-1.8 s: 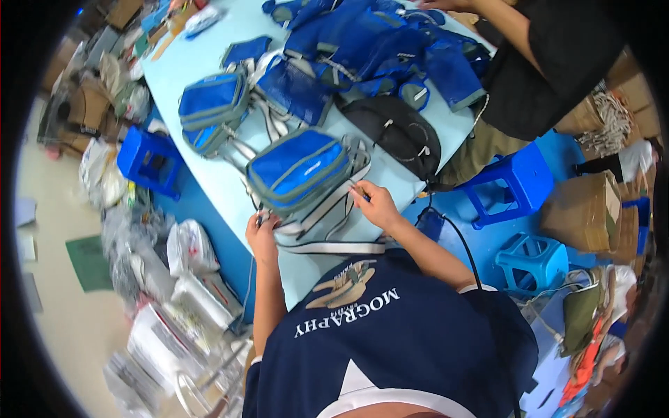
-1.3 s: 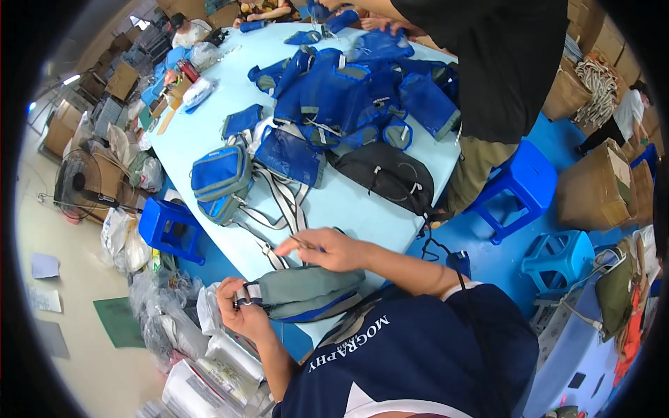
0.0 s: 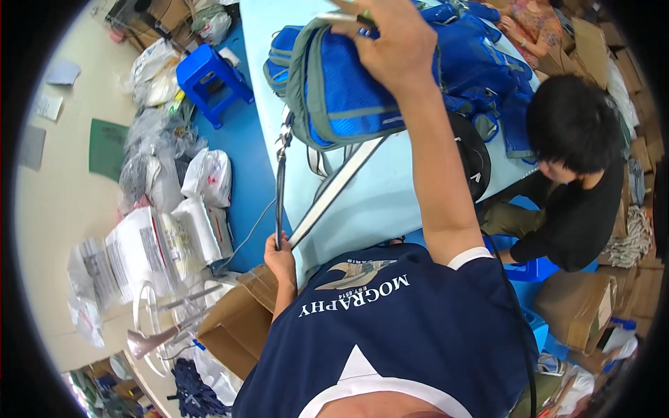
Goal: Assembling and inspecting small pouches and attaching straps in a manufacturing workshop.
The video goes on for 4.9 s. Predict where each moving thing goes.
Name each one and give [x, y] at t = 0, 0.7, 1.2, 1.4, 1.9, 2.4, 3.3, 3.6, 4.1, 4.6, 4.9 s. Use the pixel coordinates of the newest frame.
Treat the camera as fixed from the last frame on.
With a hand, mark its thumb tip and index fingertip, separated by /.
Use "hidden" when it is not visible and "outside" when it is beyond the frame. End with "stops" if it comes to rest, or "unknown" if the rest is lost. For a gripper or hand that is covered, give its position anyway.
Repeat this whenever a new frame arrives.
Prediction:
blue and grey pouch with striped strap: [350, 86] [367, 111] [362, 126] [365, 129] [363, 123] [363, 123] [354, 131] [357, 131] stops
yellow-green thread snips: [350, 16] [360, 60] [363, 210] [383, 216] [401, 178] [406, 192] [425, 195] stops
left hand: [284, 237]/[284, 233] [300, 273]/[300, 266] [312, 251]/[299, 248] [306, 212]/[301, 205] [381, 165]/[381, 161] [369, 191]/[368, 184] [377, 243]/[371, 233] [357, 253]/[338, 254] [310, 244]/[313, 241] [365, 237]/[368, 233] [364, 235]/[364, 231]
right hand: [345, 26]/[353, 8] [356, 70]/[367, 64] [376, 211]/[371, 206] [395, 224]/[391, 220] [394, 186]/[405, 186] [406, 187]/[406, 191] [378, 240]/[378, 224] [396, 237]/[396, 230] [398, 223]/[404, 217] [366, 201]/[378, 204] [363, 200]/[373, 198]

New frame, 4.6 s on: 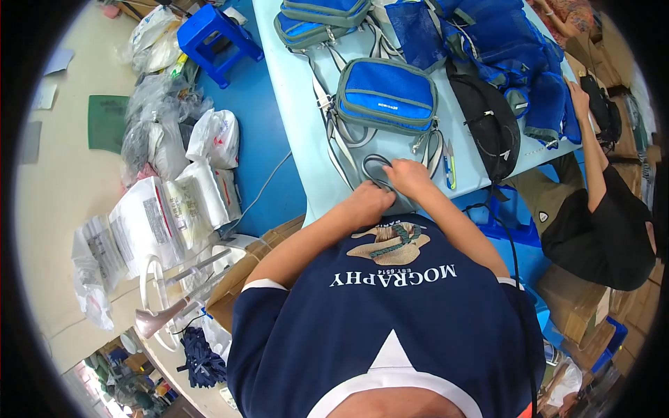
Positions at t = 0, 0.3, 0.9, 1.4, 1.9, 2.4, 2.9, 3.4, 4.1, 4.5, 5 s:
left hand: [384, 206]/[387, 202] [382, 204]/[383, 199] [392, 187]/[393, 179] [389, 189]/[390, 181] [337, 205]/[335, 207] [323, 177]/[328, 170] [339, 186]/[340, 181] [342, 176]/[350, 168] [393, 184]/[397, 165] [331, 190]/[340, 166] [399, 163]/[397, 160]
right hand: [387, 167]/[398, 171] [383, 166]/[393, 164] [382, 159]/[383, 146] [403, 196]/[398, 175] [390, 168]/[383, 159] [424, 193]/[415, 184] [417, 202]/[412, 197] [380, 208]/[377, 208] [422, 112]/[435, 114] [416, 124]/[427, 110] [397, 210]/[389, 204]

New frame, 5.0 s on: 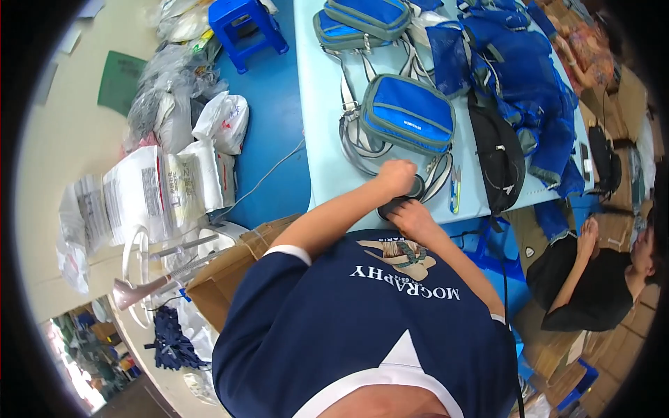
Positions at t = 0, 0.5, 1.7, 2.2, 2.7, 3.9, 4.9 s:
blue and grey pouch with striped strap: [408, 114] [408, 112] [405, 137] [381, 135] [382, 125] [388, 120] [396, 109]
light blue plastic stool: hidden hidden hidden hidden hidden [399, 316] [394, 302]
left hand: [409, 178]/[407, 174] [381, 213]/[382, 204] [361, 177]/[370, 169] [348, 184]/[350, 183] [378, 183]/[378, 170] [412, 305]/[391, 312] [423, 276]/[422, 274]
right hand: [400, 222]/[393, 215] [376, 176]/[379, 165] [414, 189]/[411, 181] [399, 185]/[397, 182] [406, 180]/[403, 170] [400, 158]/[395, 148] [420, 157]/[412, 147]

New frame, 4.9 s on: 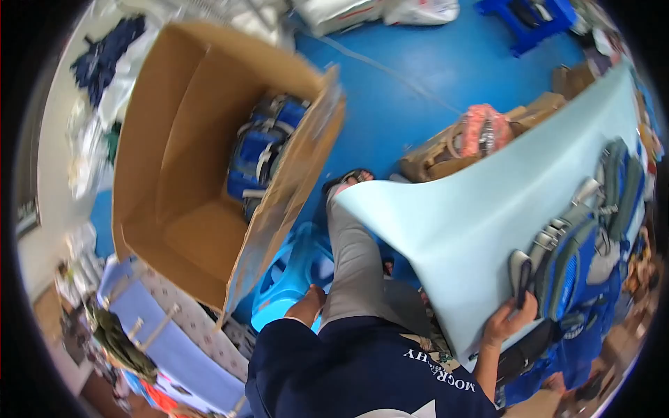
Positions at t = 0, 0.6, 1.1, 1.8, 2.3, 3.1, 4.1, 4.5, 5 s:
blue and grey pouch with striped strap: [567, 266] [556, 263] [561, 262] [544, 279] [542, 287] [551, 282] stops
light blue plastic stool: [293, 282] [314, 250] hidden hidden hidden hidden hidden hidden hidden
left hand: [338, 301]/[338, 297] [361, 226]/[367, 221] [307, 190]/[316, 184] [474, 254]/[506, 253] [478, 295]/[498, 289] [510, 308]/[519, 308] [496, 277]/[521, 279] [495, 267]/[510, 264] [497, 296]/[522, 292]
right hand: [518, 302]/[531, 293] [497, 305]/[514, 292] [504, 299]/[523, 288] [496, 292]/[504, 285] [486, 320]/[503, 318] [498, 323]/[508, 326] [494, 325]/[503, 329] [495, 326]/[506, 327] [505, 320]/[513, 323]

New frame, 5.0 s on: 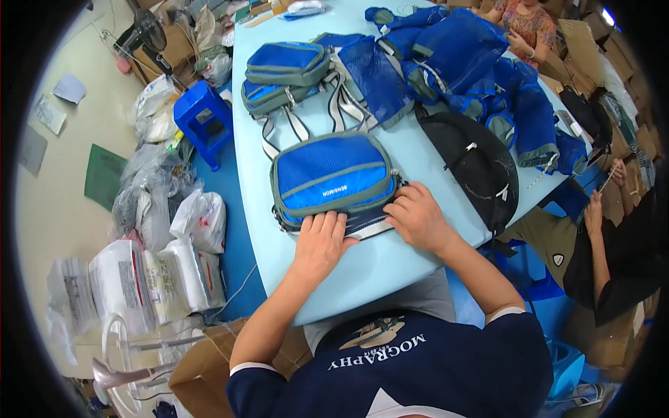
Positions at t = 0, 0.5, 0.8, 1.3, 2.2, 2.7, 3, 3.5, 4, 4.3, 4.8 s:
blue mesh drawstring pouch: [374, 82] [374, 82] [408, 53] [424, 62] [452, 88] [470, 134] [511, 66] [471, 52] [465, 56] stops
crumpled clear plastic bag: [343, 61] [343, 61] [343, 61] [343, 61] [343, 61] [343, 61] [343, 61] [343, 61] [366, 68] [368, 67] [373, 75]
left hand: [355, 242]/[346, 217] [356, 241]/[343, 227] stops
right hand: [392, 220]/[392, 211] [344, 101]/[344, 101] [377, 69]/[388, 67] [381, 69]/[387, 56] [401, 78]/[414, 56] [484, 87]/[505, 80] [541, 40]/[563, 47] [482, 38]/[503, 43] [387, 63]/[387, 56] [365, 81]/[368, 69] [381, 85]/[391, 79]

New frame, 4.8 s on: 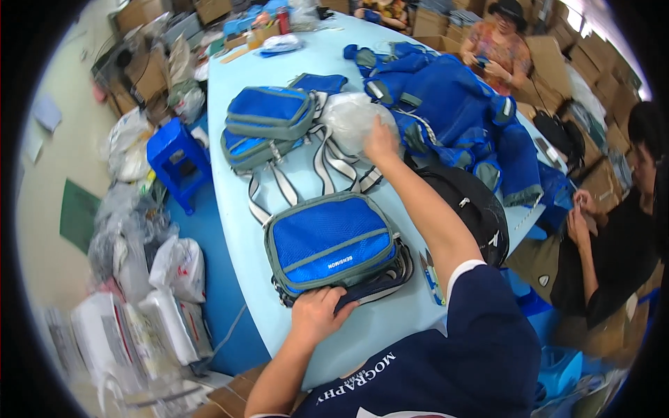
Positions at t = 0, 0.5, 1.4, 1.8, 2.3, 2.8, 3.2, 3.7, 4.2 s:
crumpled clear plastic bag: [358, 123] [343, 118] [330, 132] [339, 130] [340, 130] [341, 135] [330, 128] [321, 132] [325, 130]
right hand: [366, 134]/[376, 127] [373, 134]/[381, 129] [337, 128]/[341, 134] [342, 137]/[350, 133] [346, 155]/[354, 154] [359, 137]/[360, 139] [339, 135]/[336, 133] [335, 139]/[333, 137] [341, 135]/[338, 135]

